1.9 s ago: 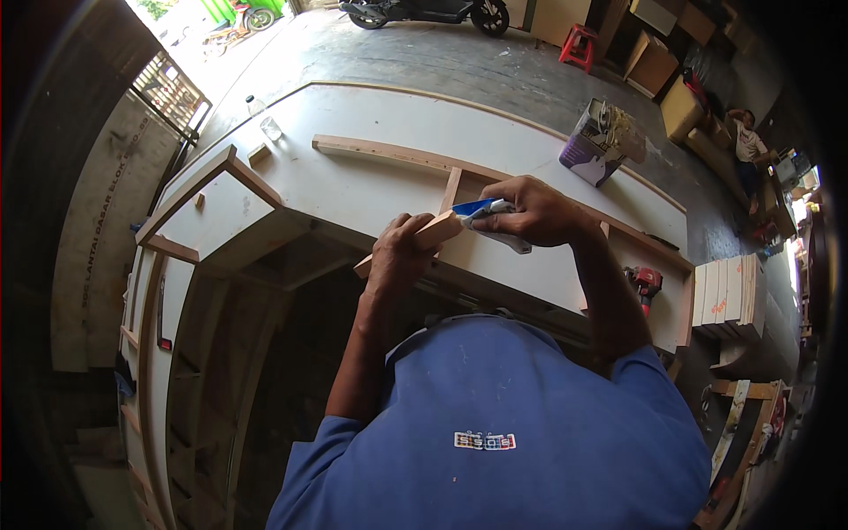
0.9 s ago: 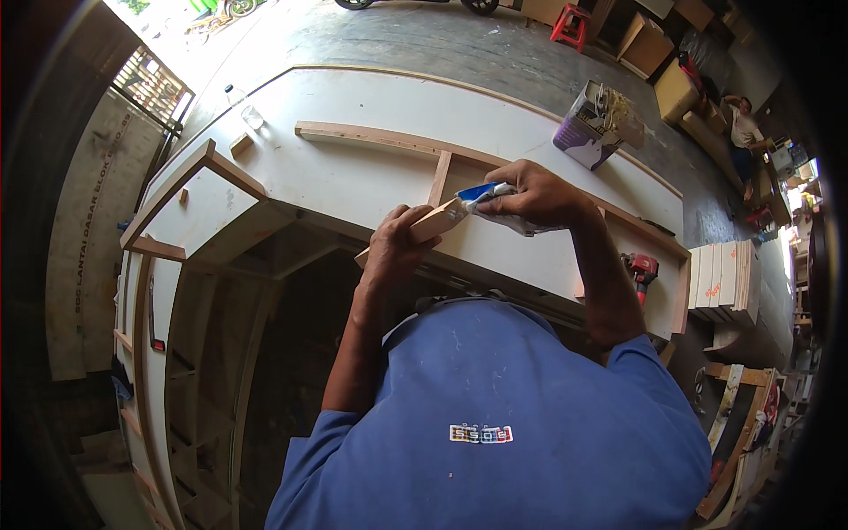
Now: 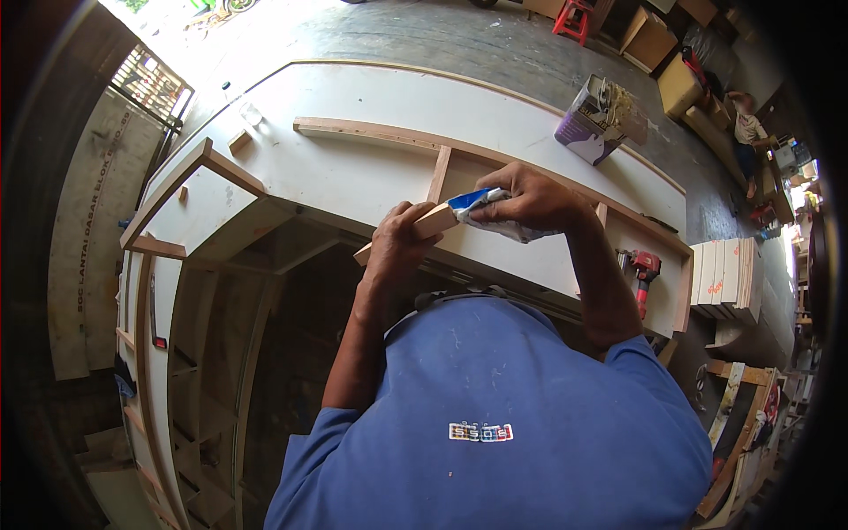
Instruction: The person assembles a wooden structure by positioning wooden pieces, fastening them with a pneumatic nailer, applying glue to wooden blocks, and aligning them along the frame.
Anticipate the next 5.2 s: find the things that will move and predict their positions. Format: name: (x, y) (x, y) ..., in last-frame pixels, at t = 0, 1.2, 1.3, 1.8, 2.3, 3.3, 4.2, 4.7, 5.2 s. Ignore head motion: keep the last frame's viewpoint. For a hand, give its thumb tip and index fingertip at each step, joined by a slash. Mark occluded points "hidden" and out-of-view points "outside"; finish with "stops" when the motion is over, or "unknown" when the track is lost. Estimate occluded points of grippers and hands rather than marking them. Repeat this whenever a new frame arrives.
short wooden batten: (411, 232) (434, 216) (426, 208) (313, 211) (300, 173) (299, 179) (305, 178) stops
blue and white glue pouch: (488, 211) (534, 178) (545, 169) (553, 130) (552, 148) stops
left hand: (439, 237)/(435, 211) (458, 229)/(451, 203) (451, 222)/(441, 202) (324, 185)/(305, 188) (303, 166)/(291, 161) (305, 164)/(298, 156) (310, 162)/(302, 154) (308, 162)/(300, 154) (315, 159)/(300, 153)
right hand: (475, 221)/(474, 214) (521, 180)/(519, 177) (533, 165)/(536, 164) (548, 130)/(545, 126) (412, 125)/(412, 105) (372, 151)/(373, 131) (375, 151)/(376, 130) (362, 137)/(367, 126) (318, 124)/(328, 116)

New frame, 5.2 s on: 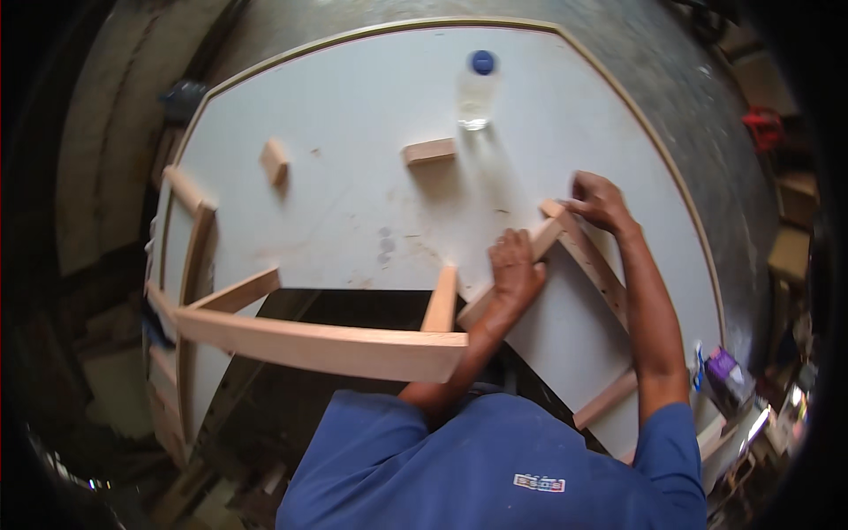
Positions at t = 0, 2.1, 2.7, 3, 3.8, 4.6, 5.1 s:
long thin wood strip: hidden (451, 495) (451, 495) (451, 495) (451, 495) (478, 470) (504, 503)
left hand: (536, 261)/(522, 238) (582, 443)/(569, 431) (504, 432)/(495, 427) (479, 401)/(471, 394) (392, 388)/(391, 383) (448, 427)/(451, 423) (499, 445)/(507, 432)
right hand: (563, 202)/(579, 197) (471, 429)/(468, 430) (346, 423)/(345, 419) (367, 458)/(366, 455) (442, 433)/(447, 435) (473, 465)/(477, 460) (501, 464)/(506, 457)

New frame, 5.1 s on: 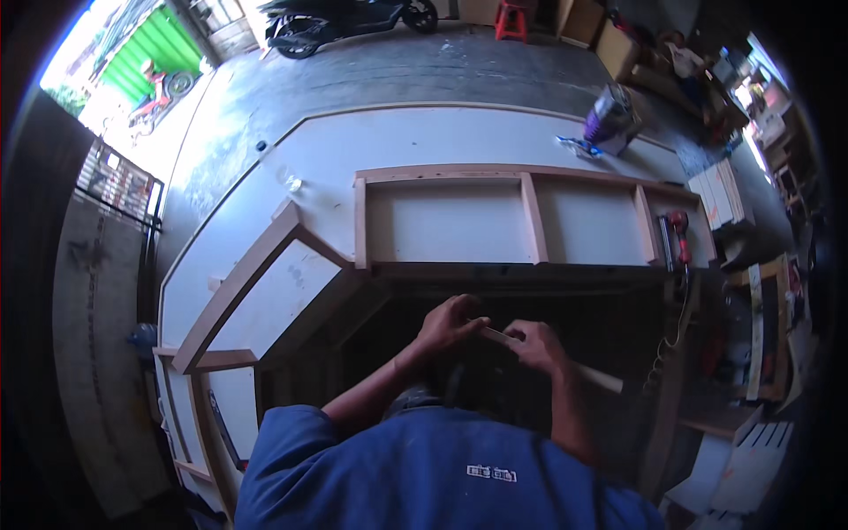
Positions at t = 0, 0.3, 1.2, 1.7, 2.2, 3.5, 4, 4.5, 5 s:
long thin wood strip: (546, 355) (520, 243) (383, 97) (356, 118) (360, 121) (364, 132) stops
left hand: (479, 320)/(477, 309) (445, 277)/(448, 271) (376, 202)/(373, 205) (378, 203)/(362, 200) (378, 204)/(366, 202) (370, 196)/(358, 191) (374, 201)/(371, 193) (370, 188)/(369, 186) (361, 185)/(362, 185)
right hand: (508, 338)/(509, 333) (463, 264)/(465, 257) (376, 141)/(380, 145) (362, 160)/(366, 159) (364, 162)/(367, 162) (379, 193)/(379, 192) (372, 196)/(375, 197) (373, 185)/(375, 185) (380, 178)/(378, 179)

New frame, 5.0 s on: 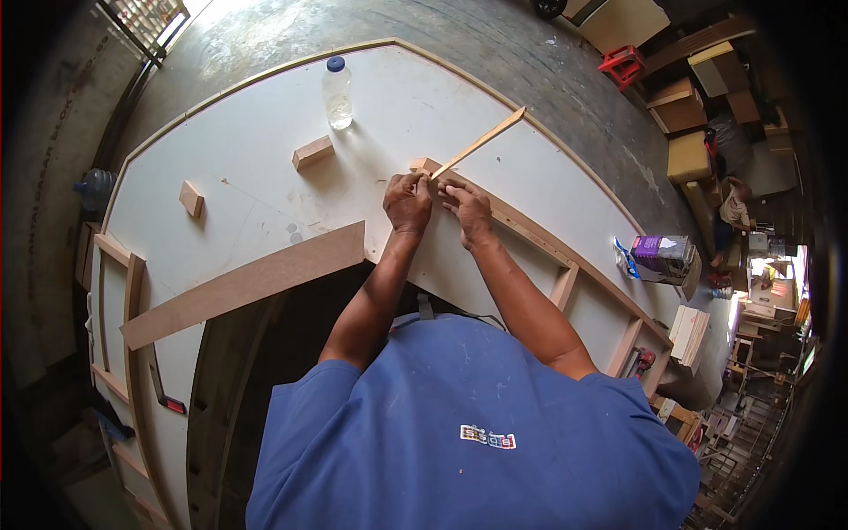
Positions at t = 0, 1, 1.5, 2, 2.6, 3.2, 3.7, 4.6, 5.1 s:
long thin wood strip: (480, 142) (480, 142) (480, 142) (466, 138) (512, 116) (490, 111) (464, 107) (471, 131) (475, 131)
right hand: (450, 186)/(444, 182) (463, 201)/(460, 198) (462, 196)/(464, 189) (446, 143)/(455, 151) (481, 144)/(487, 141) (451, 149)/(457, 146) (439, 159)/(447, 151) (435, 170)/(448, 162) (433, 172)/(444, 164)

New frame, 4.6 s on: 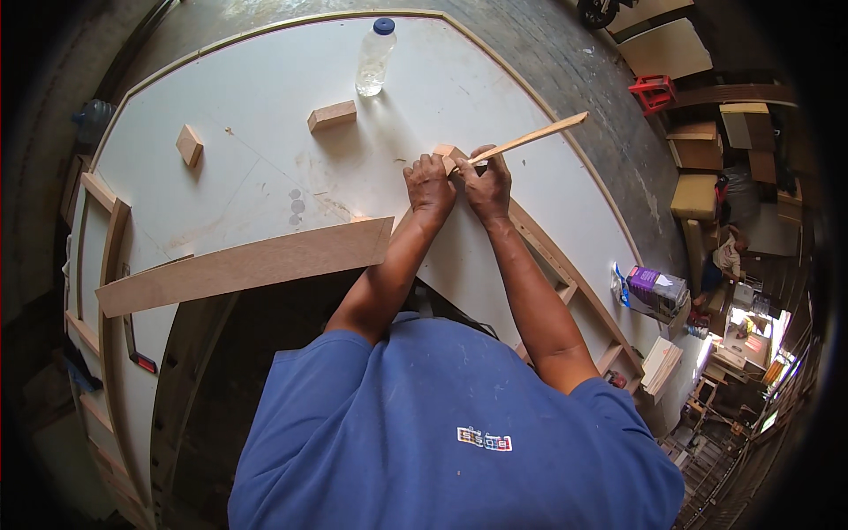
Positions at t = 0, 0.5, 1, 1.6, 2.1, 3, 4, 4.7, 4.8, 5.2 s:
left hand: (446, 182)/(438, 164) (445, 180)/(440, 166) (440, 183)/(437, 167) (435, 182)/(430, 168) (432, 184)/(428, 169) (433, 185)/(431, 172) (439, 186)/(440, 170) (445, 189)/(436, 165) (448, 185)/(439, 157) (449, 179)/(456, 167)
right hand: (460, 161)/(476, 156) (458, 162)/(471, 157) (469, 194)/(480, 166) (466, 193)/(477, 166) (443, 183)/(469, 162) (446, 184)/(468, 165) (458, 189)/(473, 168) stops

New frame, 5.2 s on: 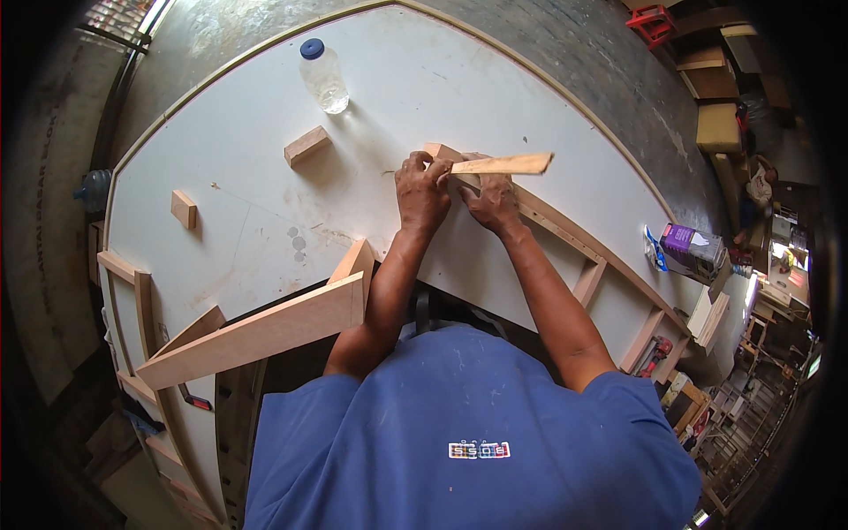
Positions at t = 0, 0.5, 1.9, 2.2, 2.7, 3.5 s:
left hand: (444, 179)/(449, 165) (444, 173)/(448, 168) (436, 194)/(429, 178) (437, 195)/(429, 176) (432, 190)/(427, 183) (430, 191)/(426, 180)
right hand: (461, 189)/(466, 158) (452, 185)/(461, 154) (459, 183)/(466, 159) (459, 183)/(464, 158) (484, 197)/(490, 160) (496, 199)/(491, 168)

